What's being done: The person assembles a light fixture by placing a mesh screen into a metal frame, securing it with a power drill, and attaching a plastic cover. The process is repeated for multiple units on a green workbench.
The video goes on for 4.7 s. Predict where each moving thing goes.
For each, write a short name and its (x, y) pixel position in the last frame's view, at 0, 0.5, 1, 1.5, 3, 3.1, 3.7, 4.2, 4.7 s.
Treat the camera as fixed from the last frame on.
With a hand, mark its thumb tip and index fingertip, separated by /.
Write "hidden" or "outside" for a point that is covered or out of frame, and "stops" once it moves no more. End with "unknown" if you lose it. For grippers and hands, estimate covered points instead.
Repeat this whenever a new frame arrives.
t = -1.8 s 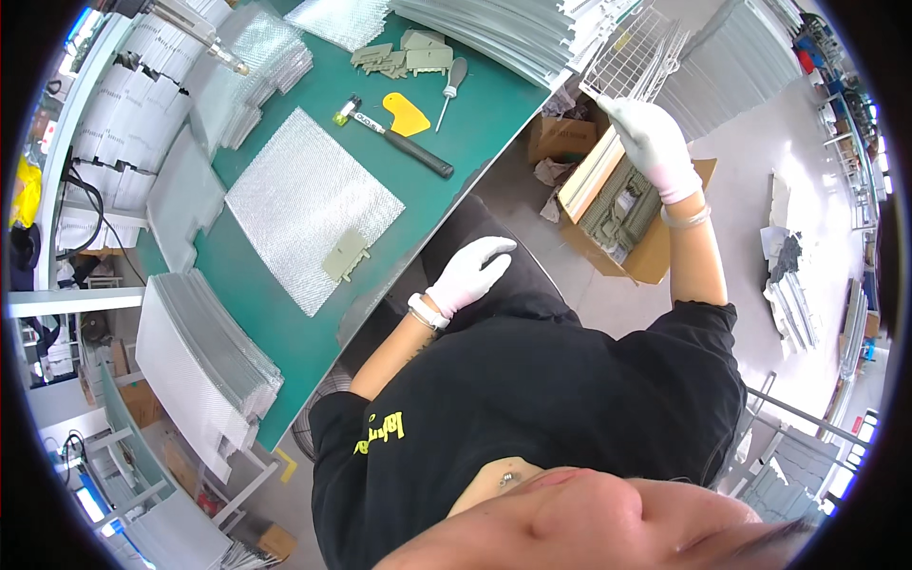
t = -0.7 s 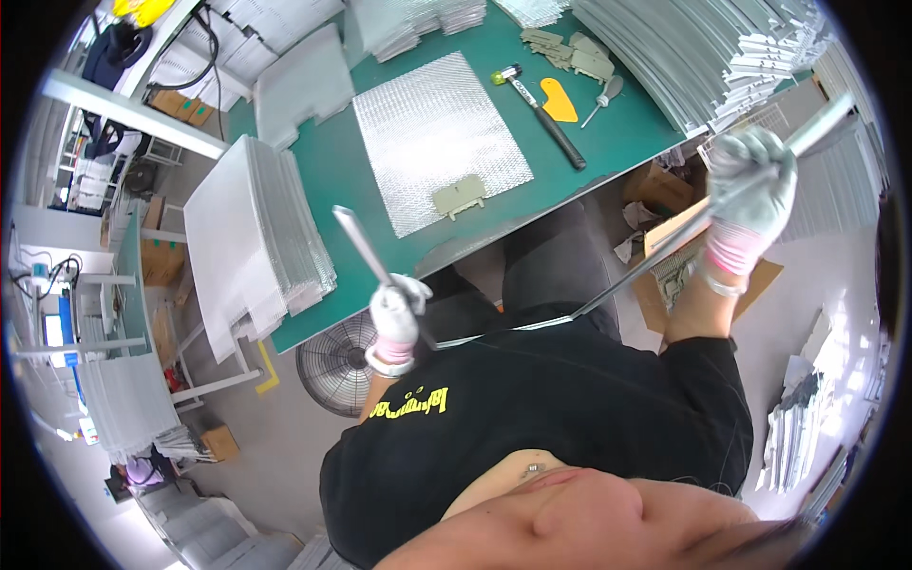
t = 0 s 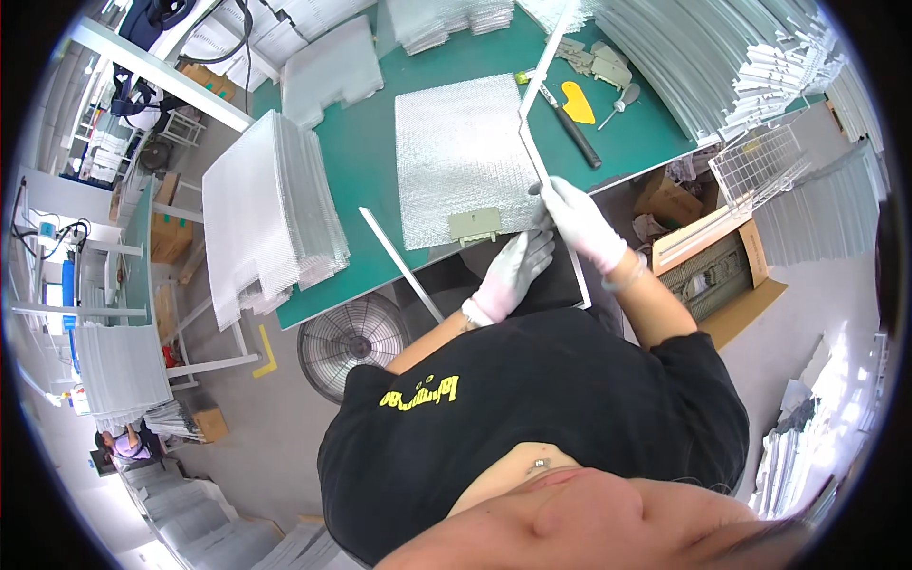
metal frame strip: (559, 221) (561, 200) (561, 206) (557, 199) (568, 283) (559, 245) (525, 191) (519, 196) (508, 186)
silver mesh sheet with tab: (467, 160) (467, 160) (467, 160) (467, 160) (361, 122) (328, 77) outside (368, 46) (377, 59)
left hand: (520, 234)/(538, 227) (517, 154)/(525, 150) (523, 154)/(528, 148) (524, 148)/(529, 142) (355, 299)/(322, 262) (320, 253)/(303, 221) (343, 156)/(329, 139) (293, 160)/(276, 139) (303, 154)/(283, 138)
right hand: (547, 188)/(538, 185) (567, 213)/(561, 183) (571, 234)/(562, 201) (562, 218)/(555, 186) (555, 176)/(534, 135) (533, 111)/(520, 94) (506, 76)/(515, 72) (519, 48)/(513, 19) (522, 45)/(533, 24)

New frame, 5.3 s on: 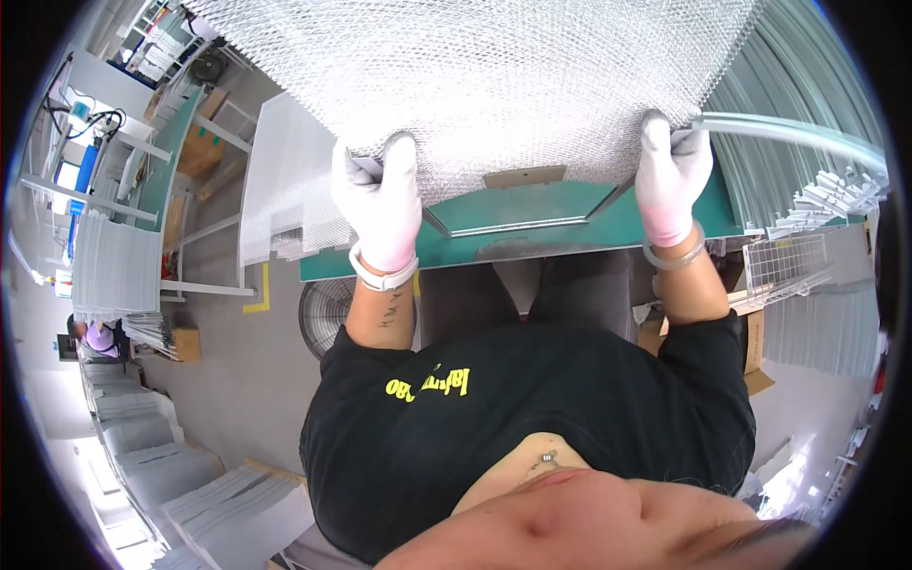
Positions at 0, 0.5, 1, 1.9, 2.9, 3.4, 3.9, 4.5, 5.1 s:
metal frame strip: (590, 215) (589, 211) (624, 165) (612, 191) (632, 184) (639, 184) (633, 178) (622, 182) (630, 187)
silver mesh sheet with tab: (506, 78) (507, 111) (519, 137) (518, 154) (526, 172) (524, 182) (538, 175) (544, 169) (536, 177)
left hand: (403, 135)/(378, 115) (427, 198)/(417, 175) (450, 199)/(437, 178) (387, 155)/(385, 142) (397, 192)/(393, 183) (399, 219)/(392, 204) (395, 232)/(398, 210) (398, 220)/(403, 201) (391, 210)/(400, 191)
right hand: (644, 111)/(650, 98) (619, 167)/(619, 137) (587, 180)/(585, 155) (641, 127)/(638, 101) (655, 139)/(656, 120) (670, 150)/(661, 141) (673, 130)/(653, 137) (658, 122)/(650, 115) (630, 174)/(650, 143)

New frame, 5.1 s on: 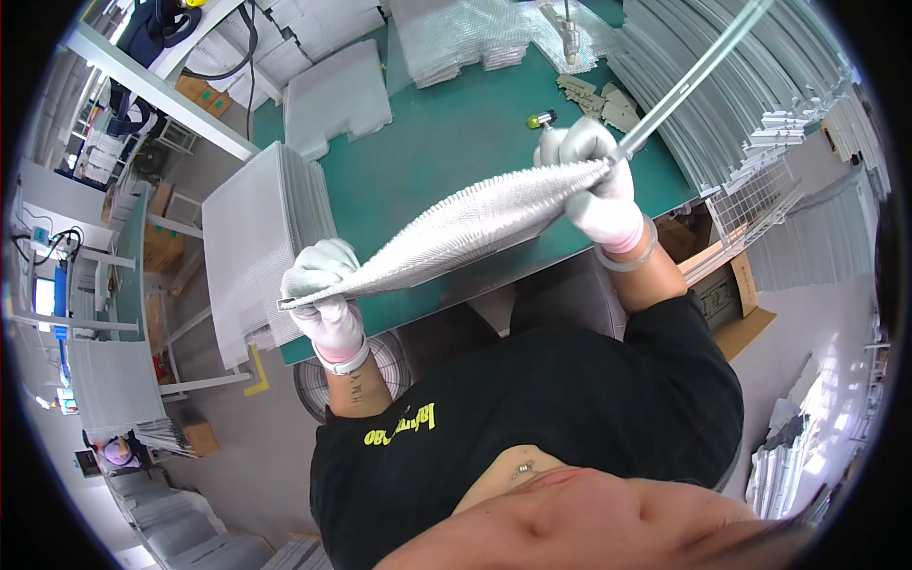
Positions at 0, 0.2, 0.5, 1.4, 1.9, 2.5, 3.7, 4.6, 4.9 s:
metal frame strip: (556, 218) (545, 223) (543, 193) (557, 229) (560, 213) (553, 206) (579, 280) (586, 289) (585, 288)
silver mesh sheet with tab: (463, 228) (463, 218) (441, 214) (465, 239) (449, 229) (467, 220) (511, 360) stops
left hand: (331, 310)/(337, 284) (338, 305)/(342, 281) (339, 264)/(329, 253) (379, 274)/(372, 263) (328, 276)/(327, 263) (338, 312)/(345, 289) (438, 376)/(479, 331) (502, 255)/(514, 248) (501, 257)/(510, 251)
right hand: (556, 200)/(570, 159) (530, 175)/(554, 108) (666, 206)/(675, 187) (630, 206)/(624, 154) (569, 162)/(556, 153) (555, 127)/(540, 118) (626, 366)/(627, 355) (621, 380)/(623, 364) (620, 378)/(620, 362)

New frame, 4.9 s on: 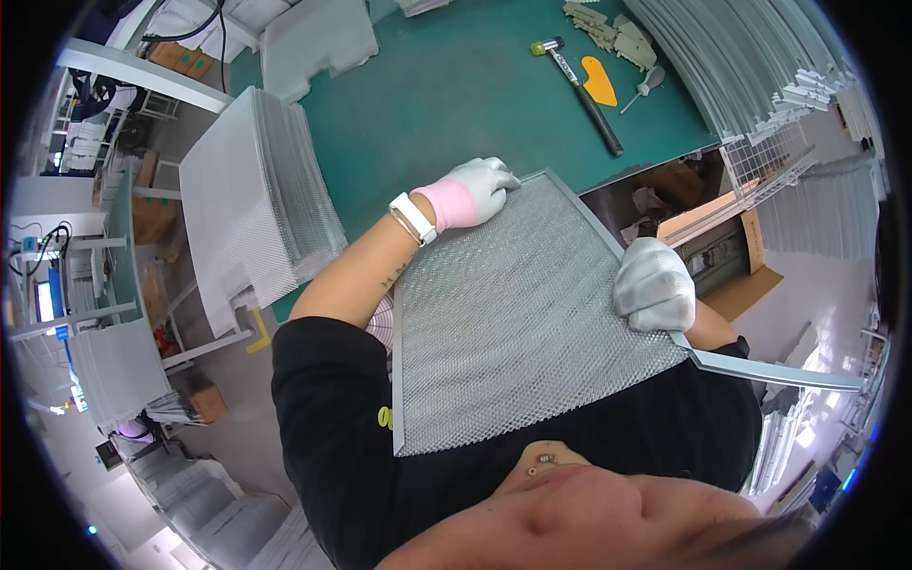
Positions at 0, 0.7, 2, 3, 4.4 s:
metal frame strip: (598, 231) (558, 76) (576, 114) (333, 163) (399, 19)
silver mesh sheet with tab: (516, 316) (445, 125) (448, 135) (398, 194) (396, 113)
left hand: (502, 194)/(512, 187) (313, 214)/(295, 192) (325, 186)/(312, 171) (315, 185)/(232, 203) (249, 124)/(210, 104)
right hand: (638, 337)/(639, 320) (520, 167)/(537, 119) (594, 56)/outside (470, 123)/(373, 128) (597, 97)/(598, 76)

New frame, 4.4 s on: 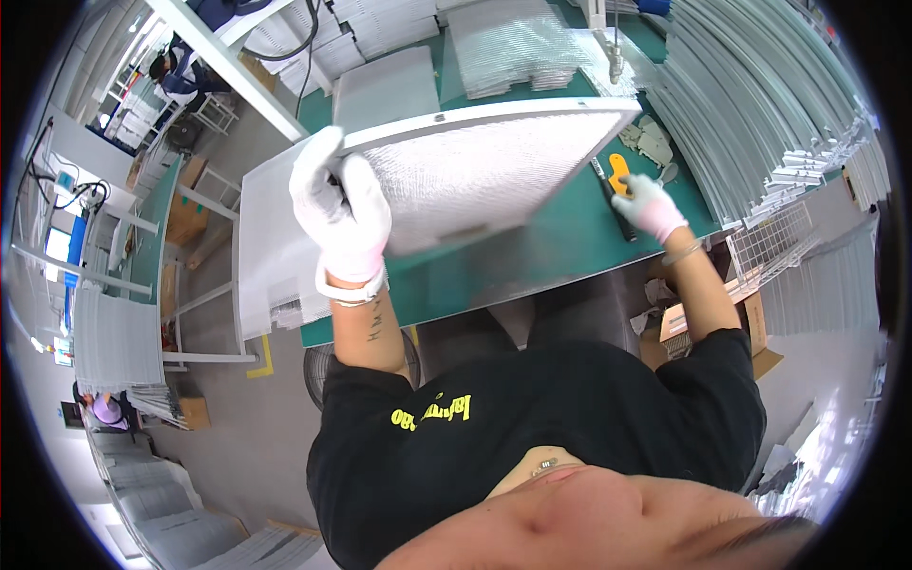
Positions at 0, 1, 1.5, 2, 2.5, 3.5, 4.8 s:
metal frame strip: (492, 111) (491, 131) (494, 128) (476, 130) (491, 112) (462, 178) (555, 242)
silver mesh sheet with tab: (477, 178) (480, 170) (485, 166) (473, 159) (485, 150) (457, 165) (505, 258)
black-handled mallet: (611, 195) (820, 154) (733, 193) (630, 217) stops
power drill with screw feeder: (598, 23) (598, 23) (598, 23) (598, 23) (602, 34) (546, 61) (735, 94)
left hand: (365, 155)/(346, 128) (622, 152)/(610, 102) (624, 153)/(606, 101) (612, 175)/(609, 138) (621, 153)/(616, 143) (623, 167)/(611, 165) (480, 309)/(482, 292)
right hand: (621, 190)/(625, 172) (798, 222)/(819, 162) (721, 248)/(715, 197) (639, 113)/(661, 68) outside outside unknown

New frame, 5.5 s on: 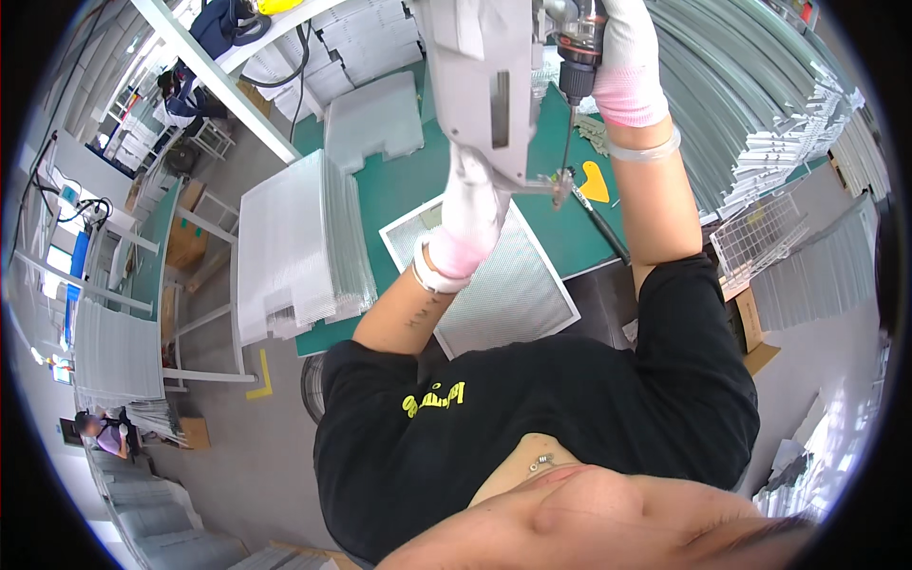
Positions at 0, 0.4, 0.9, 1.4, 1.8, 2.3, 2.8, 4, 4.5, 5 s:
metal frame strip: (542, 254) (542, 254) (542, 254) (535, 245) (524, 252) (535, 294) (539, 305) (546, 299) (537, 190) (561, 189)
silver mesh sheet with tab: (496, 285) (496, 285) (496, 285) (483, 271) (522, 300) (546, 318) (548, 327) (554, 322) (459, 204) (479, 201)
power drill with screw feeder: (506, 71) (497, 69) (506, 68) (521, 70) (502, 95) (451, 168) (450, 175) (480, 187) hidden hidden
left hand: (454, 129)/(493, 88) (473, 122)/(472, 62) (459, 112)/(493, 69) (453, 207)/(436, 193) (496, 260)/(477, 253) (503, 301)/(500, 277) (492, 307)/(501, 282) (521, 303)/(518, 271) (463, 100)/(442, 90) (468, 74)/(448, 82)
right hand: outside outside outside outside outside (555, 51)/(499, 56) (549, 49)/(488, 49) (554, 111)/(487, 101) unknown

